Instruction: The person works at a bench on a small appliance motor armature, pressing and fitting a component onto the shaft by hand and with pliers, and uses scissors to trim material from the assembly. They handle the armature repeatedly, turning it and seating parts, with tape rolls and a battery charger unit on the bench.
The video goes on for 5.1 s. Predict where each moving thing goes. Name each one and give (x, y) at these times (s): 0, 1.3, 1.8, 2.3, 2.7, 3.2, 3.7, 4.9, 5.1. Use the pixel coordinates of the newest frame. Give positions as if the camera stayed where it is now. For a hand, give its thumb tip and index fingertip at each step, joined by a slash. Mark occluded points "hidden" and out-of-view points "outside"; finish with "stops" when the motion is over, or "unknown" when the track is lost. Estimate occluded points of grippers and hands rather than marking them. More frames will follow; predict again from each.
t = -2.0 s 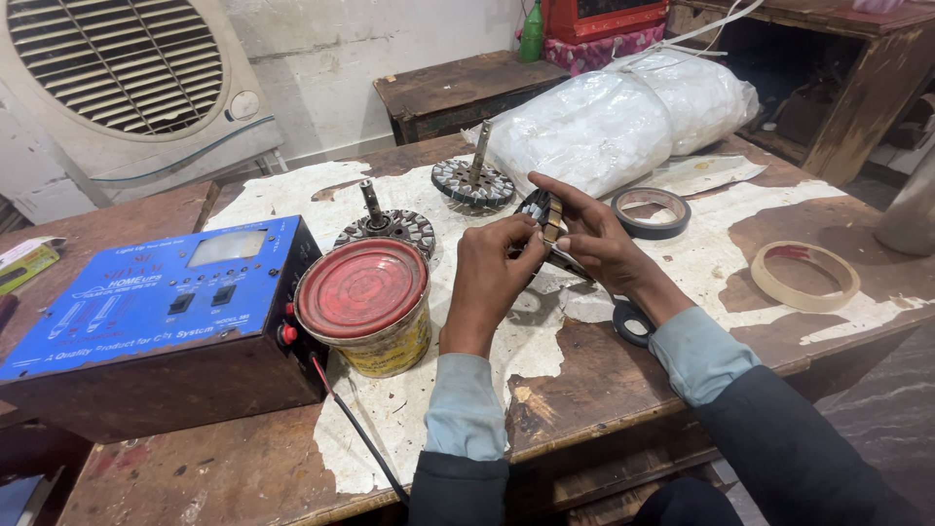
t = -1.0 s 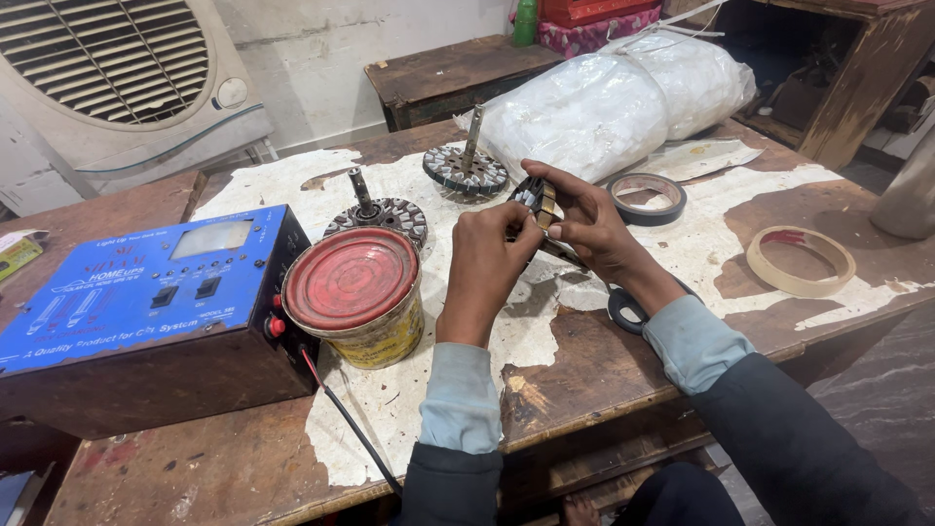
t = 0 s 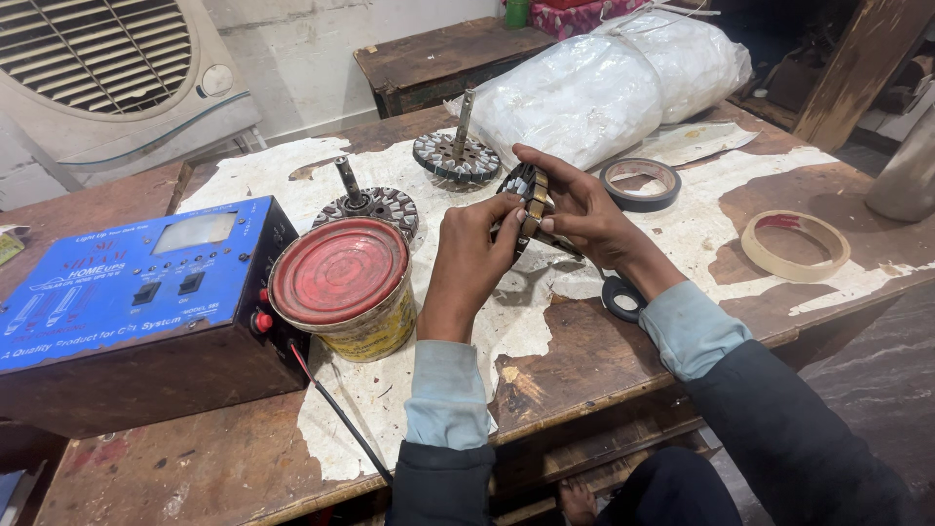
right hand: (546, 229)/(522, 153) (543, 220)/(522, 146) (547, 215)/(527, 146) (546, 213)/(527, 152) (551, 210)/(532, 151) (553, 214)/(535, 148) (565, 222)/(535, 144) stops

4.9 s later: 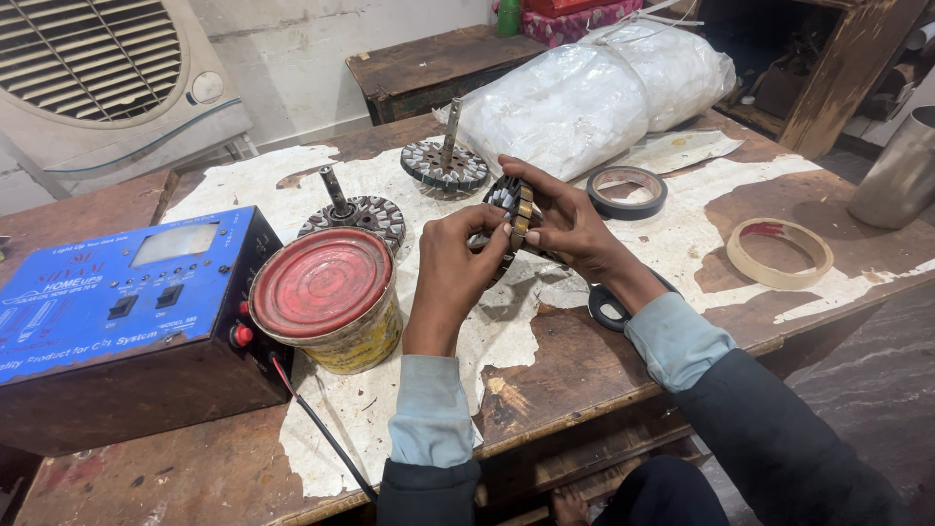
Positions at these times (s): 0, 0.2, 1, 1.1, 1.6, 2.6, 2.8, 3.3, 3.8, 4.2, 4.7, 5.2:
left hand: (505, 225)/(504, 214) (504, 227)/(503, 217) (505, 224)/(504, 216) (506, 224)/(505, 216) (505, 223)/(505, 216) (503, 217)/(501, 210) (508, 225)/(504, 217) (518, 229)/(503, 210) (516, 224)/(504, 206) (514, 220)/(510, 200) (517, 218)/(515, 195) (495, 220)/(493, 201)
right hand: (528, 240)/(506, 167) (528, 242)/(506, 171) (529, 244)/(510, 166) (531, 245)/(509, 164) (532, 242)/(510, 165) (529, 237)/(508, 164) (526, 240)/(510, 161) (520, 225)/(512, 159) (525, 217)/(516, 162) (526, 214)/(529, 169) (534, 205)/(541, 169) (557, 195)/(560, 182)

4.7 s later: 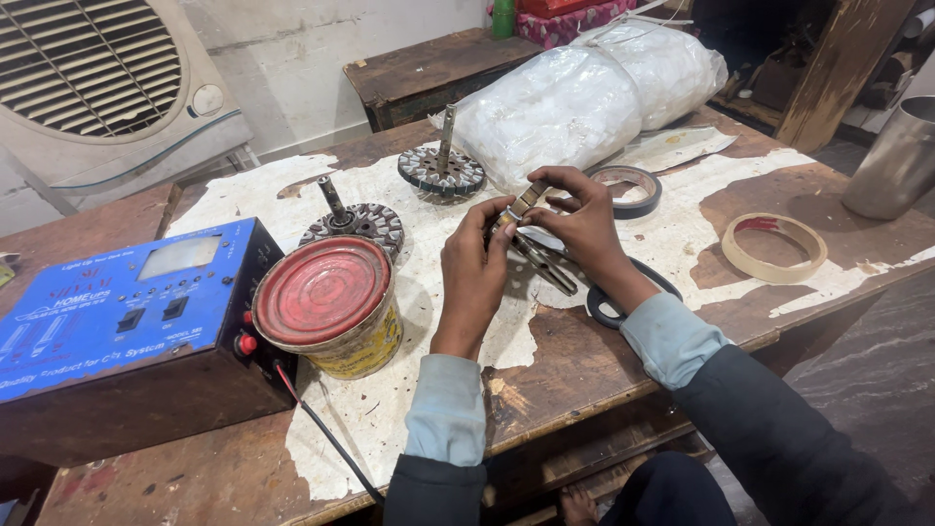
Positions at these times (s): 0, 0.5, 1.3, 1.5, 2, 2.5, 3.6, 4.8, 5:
motor armature with steel shaft: (519, 219) (518, 223) (542, 254) (534, 268) (540, 278) (553, 316) (551, 299) stops
large black-handled scissors: (598, 286) (598, 286) (658, 307) (684, 324) (723, 361) (895, 417) (745, 363) (700, 332) (691, 329)
left hand: (511, 226)/(508, 204) (490, 229)/(487, 210) (615, 235)/(630, 208) (592, 239)/(610, 211) (586, 250)/(571, 235) (604, 266)/(579, 253) (581, 254)/(571, 250) (581, 260)/(563, 256) (575, 260)/(559, 257)
right hand: (527, 212)/(533, 177) (550, 201)/(552, 188) (665, 305)/(667, 272) (667, 333)/(683, 296) (638, 318)/(654, 330) (717, 334)/(696, 314) (651, 370)/(649, 314) (643, 382)/(664, 306) (637, 387)/(662, 318)

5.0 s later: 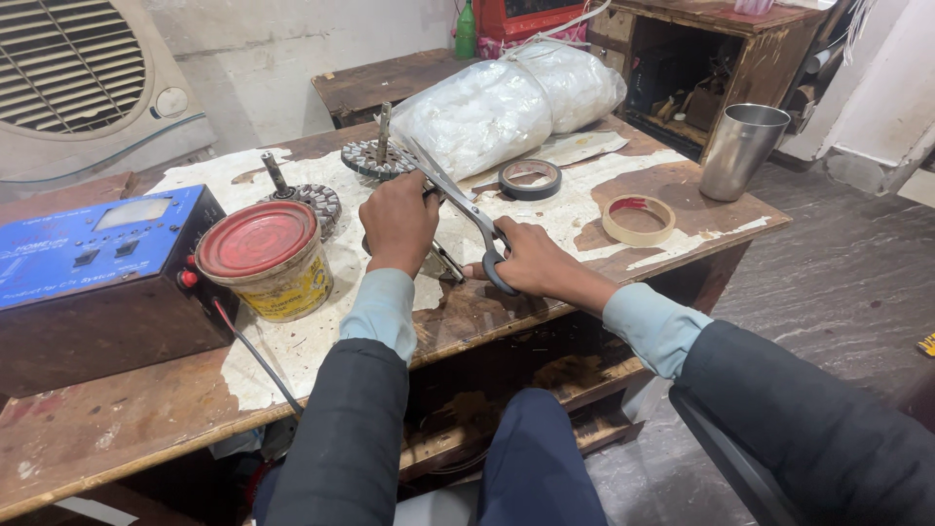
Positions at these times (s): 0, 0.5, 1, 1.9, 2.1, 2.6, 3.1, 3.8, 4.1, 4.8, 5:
motor armature with steel shaft: (413, 222) (410, 220) (410, 224) (409, 223) (410, 222) (407, 224) (408, 221) (412, 190) stops
large black-handled scissors: (476, 218) (473, 216) (471, 212) (471, 211) (472, 210) (471, 208) (474, 209) (493, 202) stops
left hand: (434, 196)/(423, 194) (433, 196)/(421, 192) (431, 196)/(419, 193) (432, 195)/(420, 191) (432, 194)/(420, 191) (430, 196)/(417, 192) (432, 196)/(420, 192) (413, 186)/(397, 156) (410, 180)/(403, 157) (400, 174)/(406, 167) (401, 173)/(408, 167)
right hand: (465, 275)/(499, 240) (463, 272)/(494, 239) (464, 273)/(496, 238) (471, 265)/(490, 232) (467, 262)/(490, 226) (462, 263)/(489, 231) (467, 261)/(491, 233) (439, 180)/(428, 163) (422, 176)/(416, 143) (424, 186)/(407, 155) (423, 184)/(408, 153)

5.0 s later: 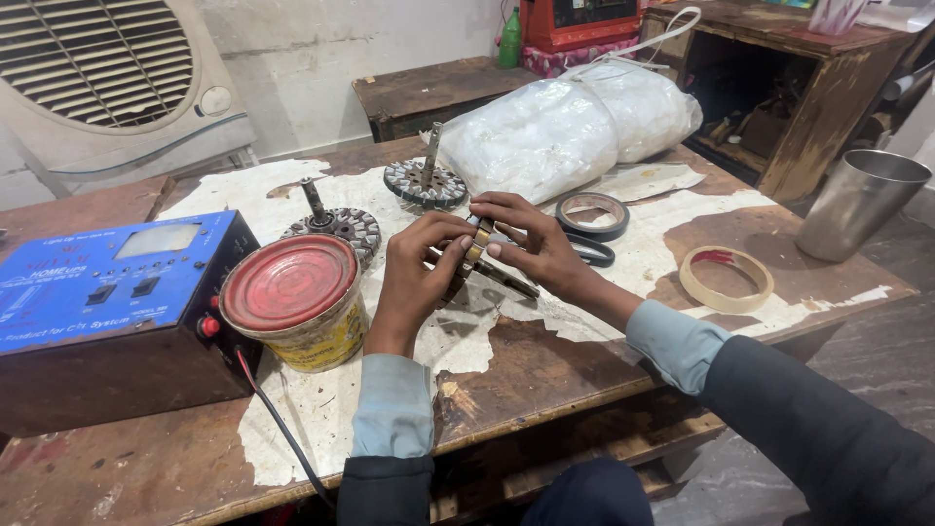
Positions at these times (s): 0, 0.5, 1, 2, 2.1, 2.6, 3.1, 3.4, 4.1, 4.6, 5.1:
motor armature with steel shaft: (472, 251) (470, 247) (471, 248) (476, 249) (477, 248) (478, 241) (429, 210) (425, 197) (421, 196) (415, 203) (367, 192)
large black-handled scissors: (567, 251) (567, 251) (567, 251) (567, 251) (567, 251) (567, 251) (567, 251) (567, 251) (567, 251) (549, 238) (494, 231)
left hand: (466, 238)/(474, 230) (468, 235)/(471, 231) (467, 234)/(465, 234) (473, 230)/(469, 234) (470, 232)/(467, 236) (483, 242)/(474, 218) (405, 177)/(410, 164) (404, 164)/(411, 152) (395, 161)/(398, 154) (385, 169)/(388, 158) (333, 172)/(331, 162)
right hand: (490, 250)/(474, 210) (488, 245)/(473, 211) (491, 245)/(472, 213) (501, 248)/(473, 209) (503, 249)/(474, 208) (503, 224)/(500, 206) (445, 174)/(447, 167) (441, 163)/(447, 158) (477, 194)/(484, 182) (485, 221)/(480, 206) (419, 187)/(437, 185)

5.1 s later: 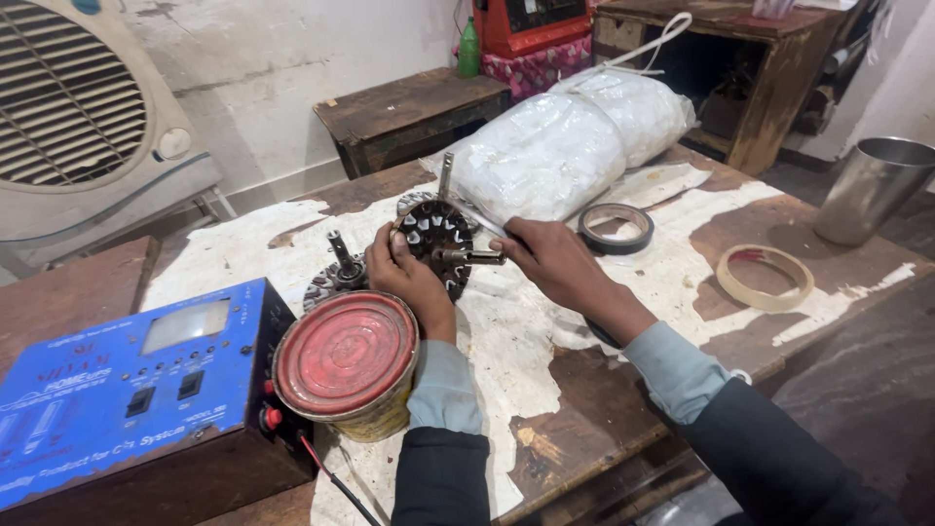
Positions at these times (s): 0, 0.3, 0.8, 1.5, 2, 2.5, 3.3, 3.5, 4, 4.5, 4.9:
motor armature with steel shaft: (435, 250) (447, 247) (452, 245) (464, 242) (467, 241) (473, 241) (480, 245) (477, 245) (454, 245) (463, 241) (469, 237)
large black-handled scissors: (552, 269) (551, 266) (565, 262) (590, 258) (579, 280) (570, 279) (583, 289) (581, 289) (603, 313) stops
left hand: (399, 234)/(394, 223) (413, 228)/(409, 215) (423, 221)/(422, 209) (446, 220)/(442, 206) (453, 220)/(447, 206) (462, 222)/(458, 209) (468, 224)/(463, 211) (465, 225)/(463, 210) (427, 220)/(428, 208) (442, 217)/(442, 205) (446, 214)/(444, 204)
right hand: (497, 242)/(510, 236) (480, 247)/(483, 230) (481, 238)/(491, 228) (516, 248)/(513, 230) (502, 240)/(506, 239) (494, 231)/(508, 247) (495, 230)/(508, 262) (495, 231)/(509, 262) (522, 258)/(546, 261) (567, 229)/(566, 211) (602, 225)/(607, 218)

